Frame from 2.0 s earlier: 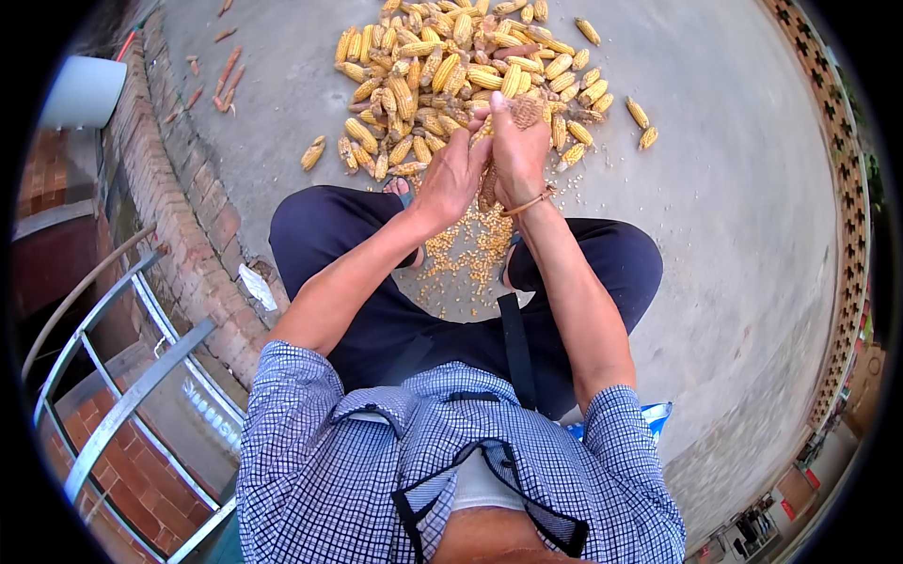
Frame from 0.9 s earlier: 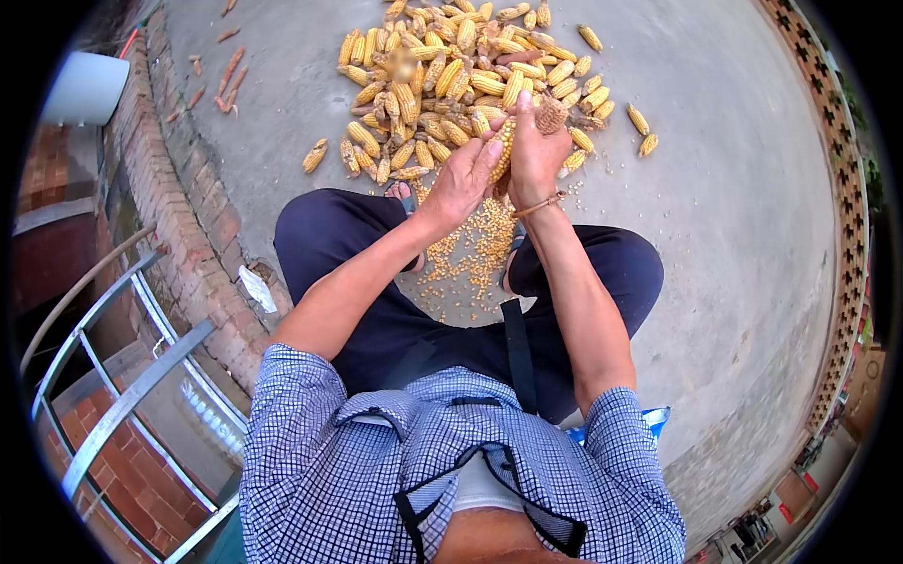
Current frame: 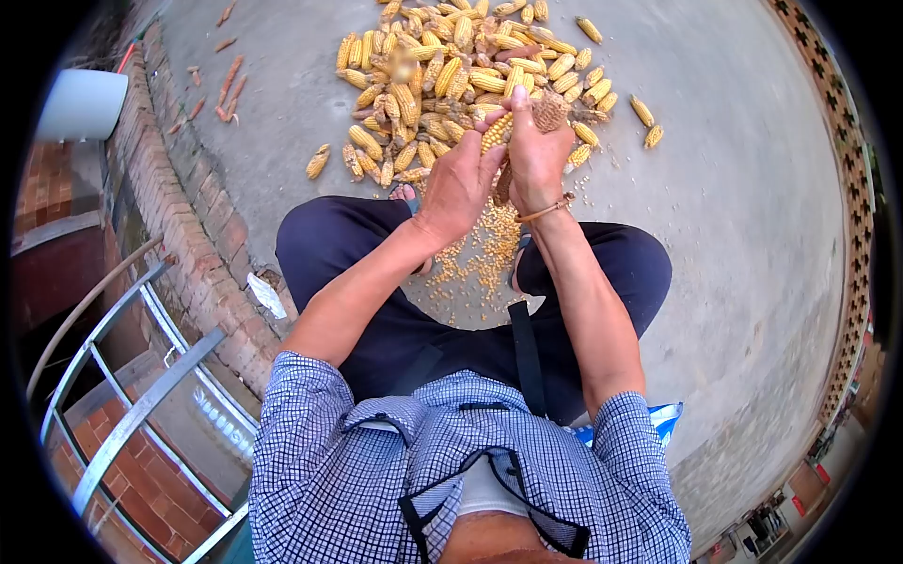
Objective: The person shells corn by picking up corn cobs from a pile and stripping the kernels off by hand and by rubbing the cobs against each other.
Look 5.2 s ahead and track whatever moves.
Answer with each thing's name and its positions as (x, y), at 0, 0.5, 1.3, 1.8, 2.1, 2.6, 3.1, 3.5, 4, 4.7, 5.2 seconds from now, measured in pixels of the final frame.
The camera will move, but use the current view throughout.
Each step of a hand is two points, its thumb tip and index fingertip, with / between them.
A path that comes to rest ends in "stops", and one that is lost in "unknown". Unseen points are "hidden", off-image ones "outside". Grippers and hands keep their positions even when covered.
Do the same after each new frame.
partly shelled yellow corn ear: (497, 134) (489, 127) (497, 140) (486, 127) (489, 130) (484, 129) (478, 118) (486, 136) (488, 116) (470, 107) (468, 115)
bare reddish-brown corn cob: (531, 141) (516, 139) (531, 129) (521, 128) (512, 147) (516, 132) (505, 142) (521, 132) stops
left hand: (497, 148)/(491, 127) (469, 120)/(488, 121) (481, 128)/(499, 134) (489, 131)/(486, 117) (473, 123)/(482, 118) (490, 140)/(492, 129) (474, 123)/(473, 103) (500, 152)/(483, 122) (477, 121)/(495, 139) (472, 130)/(482, 127) (474, 143)/(472, 135)
right hand: (514, 88)/(504, 104) (520, 77)/(496, 86) (507, 85)/(504, 105) (493, 94)/(495, 103) (507, 84)/(494, 92) (495, 94)/(491, 111) (500, 84)/(478, 88) (494, 92)/(484, 110) (510, 80)/(502, 109) (501, 92)/(483, 82) (503, 92)/(487, 76)

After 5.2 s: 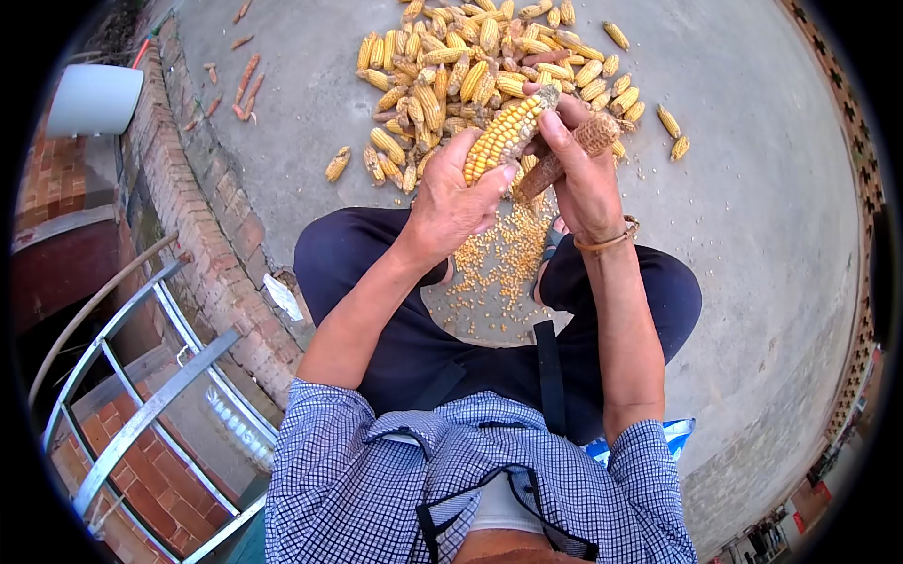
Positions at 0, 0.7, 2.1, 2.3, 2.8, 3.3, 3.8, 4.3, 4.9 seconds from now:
left hand: (514, 167)/(510, 156) (485, 144)/(482, 124) (489, 166)/(487, 114) (489, 168)/(487, 117) (485, 163)/(486, 121) (487, 172)/(491, 116) (486, 154)/(491, 121) (493, 168)/(494, 127) (484, 167)/(493, 135)
right hand: (548, 113)/(528, 92) (550, 117)/(530, 106) (537, 135)/(521, 106) (540, 138)/(525, 107) (539, 131)/(521, 108) (545, 142)/(527, 113) (537, 128)/(526, 108) (535, 138)/(520, 118) (534, 134)/(522, 103)

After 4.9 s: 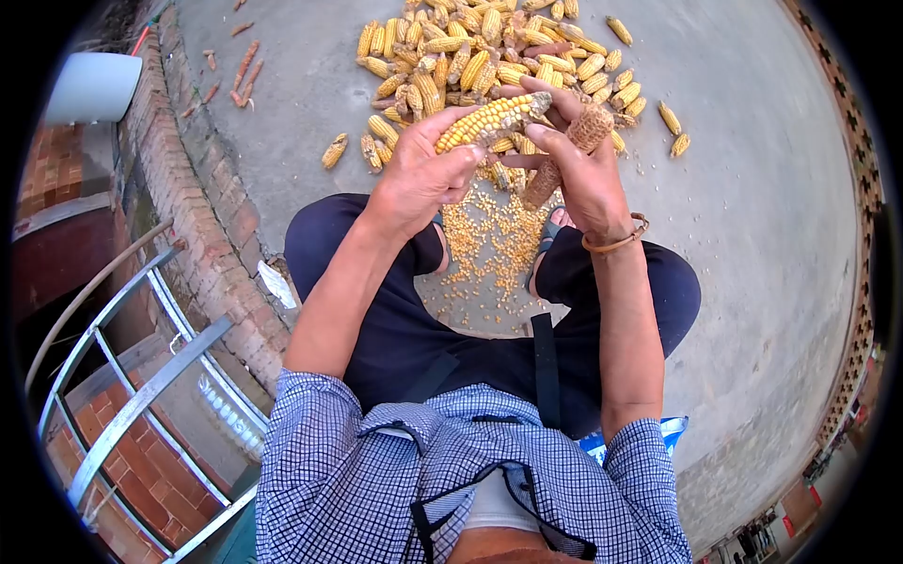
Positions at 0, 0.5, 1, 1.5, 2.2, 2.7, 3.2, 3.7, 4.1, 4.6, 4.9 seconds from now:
partly shelled yellow corn ear: (494, 121) (497, 123) (462, 115) (462, 123) (475, 108) (481, 110) (479, 117) (484, 113) (501, 123) (497, 121) (493, 125)
bare reddish-brown corn cob: (566, 158) (566, 160) (550, 172) (542, 176) (533, 183) (523, 182) (518, 198) (514, 191) (522, 191) (525, 182) (517, 180)
left hand: (482, 151)/(492, 120) (491, 134)/(475, 103) (443, 114)/(433, 71) (439, 120)/(427, 70) (456, 114)/(455, 63) (469, 116)/(492, 79) (456, 111)/(485, 79) (464, 120)/(494, 86) (476, 120)/(508, 94) (475, 123)/(493, 87) (473, 130)/(494, 96)
right hand: (534, 120)/(523, 88) (549, 108)/(542, 106) (509, 133)/(499, 129) (489, 158)/(493, 153) (488, 157)/(482, 153) (469, 168)/(476, 146) (490, 156)/(469, 147) (464, 169)/(468, 160) (475, 176)/(481, 156) stops

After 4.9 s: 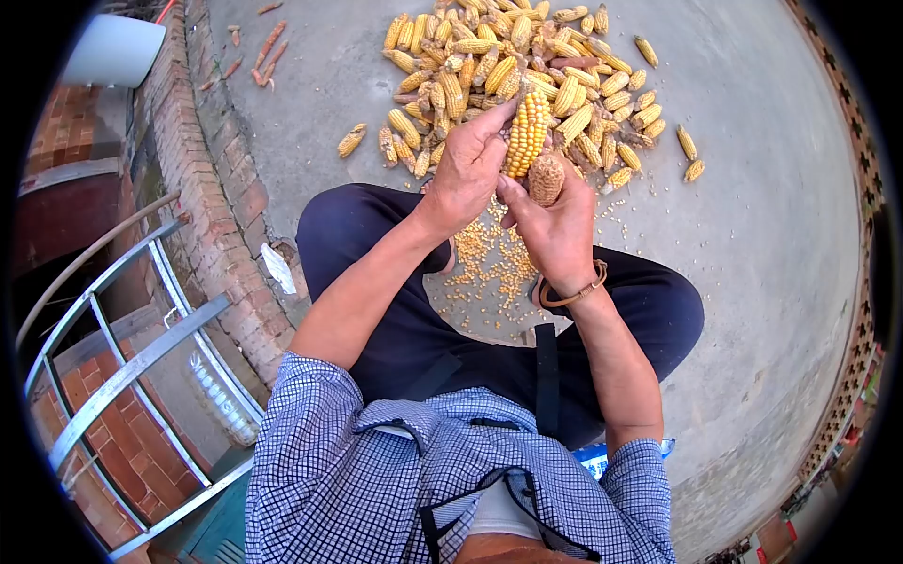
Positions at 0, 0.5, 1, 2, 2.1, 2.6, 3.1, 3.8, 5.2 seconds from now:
bare reddish-brown corn cob: (543, 190) (550, 210) (545, 210) (557, 192) (557, 192) (557, 205) stops
left hand: (506, 135)/(530, 104) (494, 123)/(535, 107) (502, 116)/(534, 105) (512, 147)/(550, 127) (511, 148)/(549, 128) (505, 118)/(545, 107) (511, 131)/(545, 110) (494, 113)/(541, 114) (494, 107)/(534, 109)
right hand: (501, 180)/(513, 166) (527, 164)/(505, 156) (533, 158)/(502, 151) (509, 165)/(524, 156) (510, 166)/(525, 155) (542, 155)/(524, 139) (521, 158)/(517, 144) (537, 158)/(517, 152) (545, 156)/(510, 147)

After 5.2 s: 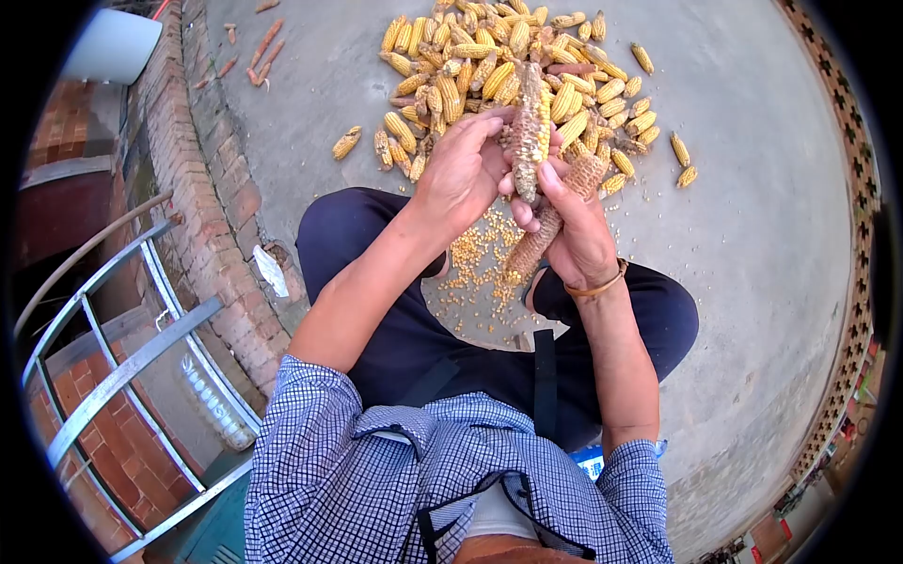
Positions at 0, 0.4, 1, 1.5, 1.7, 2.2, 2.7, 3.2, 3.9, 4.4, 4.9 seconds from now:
partly shelled yellow corn ear: (531, 130) (532, 129) (545, 126) (570, 120) (561, 123) (513, 149) (509, 166) (496, 171) (507, 173) (498, 163) (488, 179)
bare reddish-brown corn cob: (555, 216) (556, 215) (564, 217) (573, 200) (563, 200) (501, 229) (497, 231) (490, 238) (489, 244) (500, 237) (488, 240)
small handful of pale corn kernels: (501, 138) (501, 135) (494, 129) (485, 122) (484, 121) (466, 122) (487, 121) (464, 121) hidden hidden hidden
left hand: (500, 116)/(539, 119) (490, 114)/(535, 114) (471, 99)/(516, 99) (421, 75)/(510, 77) (421, 74)/(514, 79) (438, 79)/(489, 96) (462, 86)/(508, 97) (441, 90)/(481, 98) (522, 122)/(537, 106) (500, 111)/(511, 102) (482, 140)/(494, 132)
right hand: (550, 166)/(515, 156) (552, 165)/(509, 153) (561, 167)/(520, 154) (578, 148)/(553, 140) (566, 150)/(545, 145) (492, 176)/(487, 176) (485, 174)/(480, 187) (475, 185)/(474, 193) (476, 185)/(476, 195) (482, 184)/(479, 187) (466, 197)/(466, 204)

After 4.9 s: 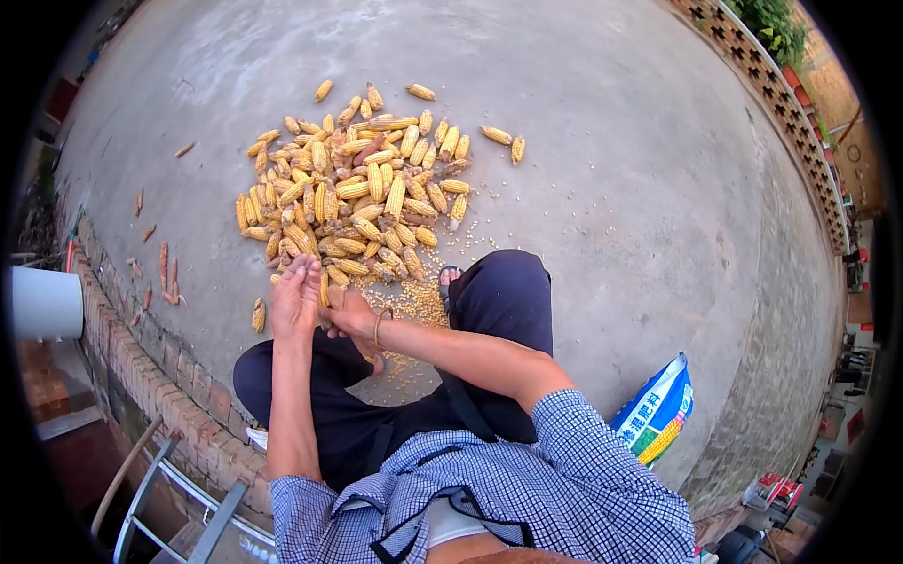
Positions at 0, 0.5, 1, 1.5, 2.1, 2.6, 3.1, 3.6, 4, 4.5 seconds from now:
partly shelled yellow corn ear: (325, 288) (329, 298) (334, 308) (302, 271) (307, 258) (320, 256) (343, 257) (331, 268) (322, 249) (333, 255)
bare reddish-brown corn cob: (353, 326) (360, 330) (367, 334) (345, 250) (350, 240) (343, 244) (358, 242) (362, 223) (342, 250) (350, 238)
left hand: (300, 267)/(304, 256) (351, 279)/(355, 273) outside (294, 284)/(292, 269) (314, 276)/(324, 259) (335, 264)/(324, 259) (351, 273)/(333, 273) (320, 260)/(348, 275) (327, 256)/(320, 255) (328, 256)/(343, 253)
right hand: (318, 308)/(323, 313) (339, 352)/(345, 355) (333, 326)/(339, 332) (321, 269)/(327, 270) (321, 212)/(321, 222) (318, 215)/(316, 216) (328, 215)/(330, 225) (338, 202)/(335, 208) (318, 217)/(313, 221) (324, 213)/(325, 224)

